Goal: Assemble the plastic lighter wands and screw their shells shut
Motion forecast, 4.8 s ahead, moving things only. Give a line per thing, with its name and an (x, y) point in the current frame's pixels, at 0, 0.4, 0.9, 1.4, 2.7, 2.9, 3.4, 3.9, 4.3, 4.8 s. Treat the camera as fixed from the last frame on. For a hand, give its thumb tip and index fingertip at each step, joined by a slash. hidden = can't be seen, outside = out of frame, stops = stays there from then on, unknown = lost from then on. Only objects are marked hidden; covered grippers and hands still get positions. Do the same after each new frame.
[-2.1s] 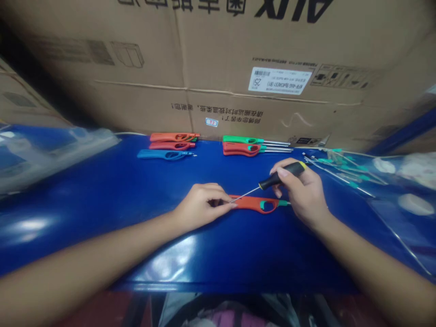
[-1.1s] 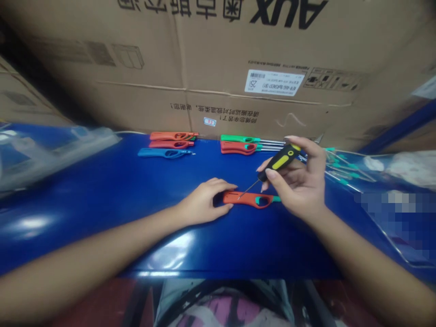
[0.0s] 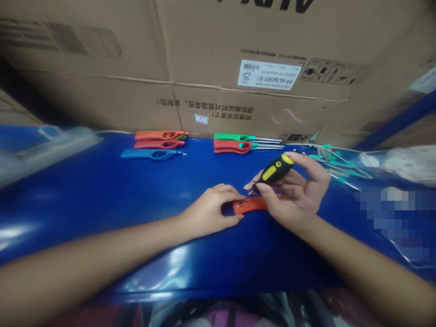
right hand: (256, 187)/(285, 158) (252, 191)/(282, 162) (254, 196)/(272, 167) (256, 190)/(264, 157) (263, 183)/(267, 154) (260, 184)/(262, 152) (262, 178)/(264, 151) (271, 182)/(268, 149) (269, 185)/(263, 156) (267, 187)/(269, 161)

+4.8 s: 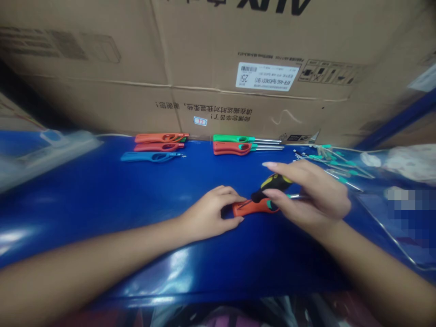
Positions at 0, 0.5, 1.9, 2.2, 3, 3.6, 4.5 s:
black and yellow screwdriver: (267, 188) (261, 182) (262, 188) (267, 182) (268, 189) (260, 186) (263, 193)
right hand: (265, 189)/(266, 163) (270, 183)/(262, 155) (262, 192)/(256, 163) (259, 188)/(256, 164) (260, 192)/(258, 171) (270, 192)/(251, 167) (254, 203)/(254, 184)

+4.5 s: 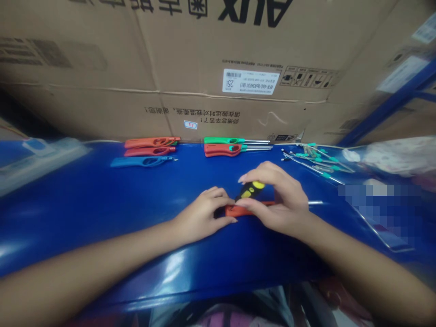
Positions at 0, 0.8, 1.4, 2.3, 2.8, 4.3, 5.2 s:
orange lighter wand with green trigger: (245, 211) (246, 208) (232, 191) (226, 158) stops
black and yellow screwdriver: (247, 192) (281, 153) (284, 167) (287, 165) (293, 162) stops
orange plastic shell half: (150, 142) (150, 142) (150, 142) (150, 142) (150, 142) (165, 140) (165, 128)
orange plastic shell half: (150, 144) (150, 144) (150, 144) (150, 144) (150, 144) (165, 142) (165, 130)
left hand: (235, 218)/(237, 210) (226, 218)/(232, 205) (220, 195)/(224, 186) (218, 162)/(214, 157) (216, 163)/(216, 158) (171, 138)/(164, 139) (172, 134)/(166, 135)
right hand: (239, 202)/(237, 183) (263, 158)/(272, 149) (281, 169)/(273, 166) (286, 168)/(278, 160) (290, 165)/(282, 158) (285, 166)/(281, 158) (283, 165)/(281, 159)

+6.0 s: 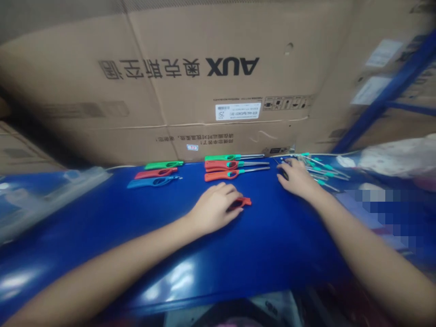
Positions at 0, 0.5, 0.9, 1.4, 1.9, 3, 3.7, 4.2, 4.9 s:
orange plastic shell half: (236, 203) (223, 202) (233, 201) (236, 200) (232, 200) (235, 208) (234, 215) stops
orange plastic shell half: (236, 205) (224, 207) (232, 203) (234, 202) (230, 202) (226, 196) stops
left hand: (241, 209)/(242, 199) (225, 211)/(225, 197) (223, 207)/(225, 193) (223, 207)/(225, 193) (222, 208)/(225, 193) (216, 204)/(222, 191) (222, 205)/(227, 199) (219, 211)/(226, 203) (223, 215)/(231, 204)
right hand: (277, 174)/(274, 168) (234, 215)/(227, 203) (238, 213)/(233, 198) (246, 212)/(244, 201) (242, 210)/(238, 198) (248, 193)/(247, 194) (247, 205)/(241, 199) (244, 207)/(241, 207) (243, 206)/(241, 206)

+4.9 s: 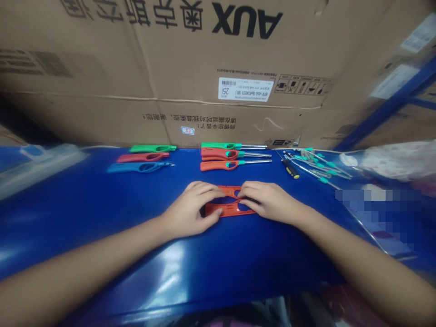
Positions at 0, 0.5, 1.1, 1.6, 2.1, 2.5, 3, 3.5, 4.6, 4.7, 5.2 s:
metal nozzle tube with green collar and wires: hidden hidden (311, 163) (304, 146) (253, 181) (251, 186) (249, 199) (254, 206) (256, 209) (256, 209) (253, 205)
left hand: (219, 211)/(229, 198) (222, 219)/(232, 205) (222, 220)/(230, 206) (219, 219)/(229, 207) (212, 200)/(220, 191) (213, 201)/(216, 196) (215, 202)/(218, 199) (219, 208)/(223, 204) (220, 207)/(221, 205) (220, 207)/(221, 205) (219, 205)/(223, 202)
right hand: (242, 201)/(239, 201) (249, 191)/(246, 186) (314, 176)/(309, 173) (302, 155)/(305, 153) (255, 187)/(252, 187) (250, 191)/(252, 190) (253, 201)/(255, 202) (259, 207)/(257, 209) (261, 209)/(266, 217) (261, 209)/(268, 217) (258, 207)/(261, 211)

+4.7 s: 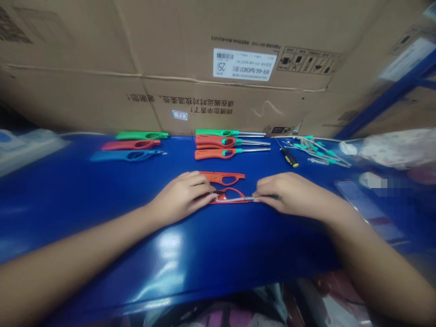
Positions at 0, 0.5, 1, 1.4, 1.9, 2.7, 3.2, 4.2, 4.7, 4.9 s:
metal nozzle tube with green collar and wires: (253, 198) (250, 194) (248, 194) (246, 195) stops
right hand: (258, 198)/(265, 207) (255, 196)/(258, 200) (245, 194)/(249, 197) (243, 197)/(238, 194) (236, 199)/(236, 198) (236, 200)/(231, 200) (235, 200)/(233, 199) (237, 197)/(238, 195) (237, 200)/(242, 202) (239, 199)/(242, 203)

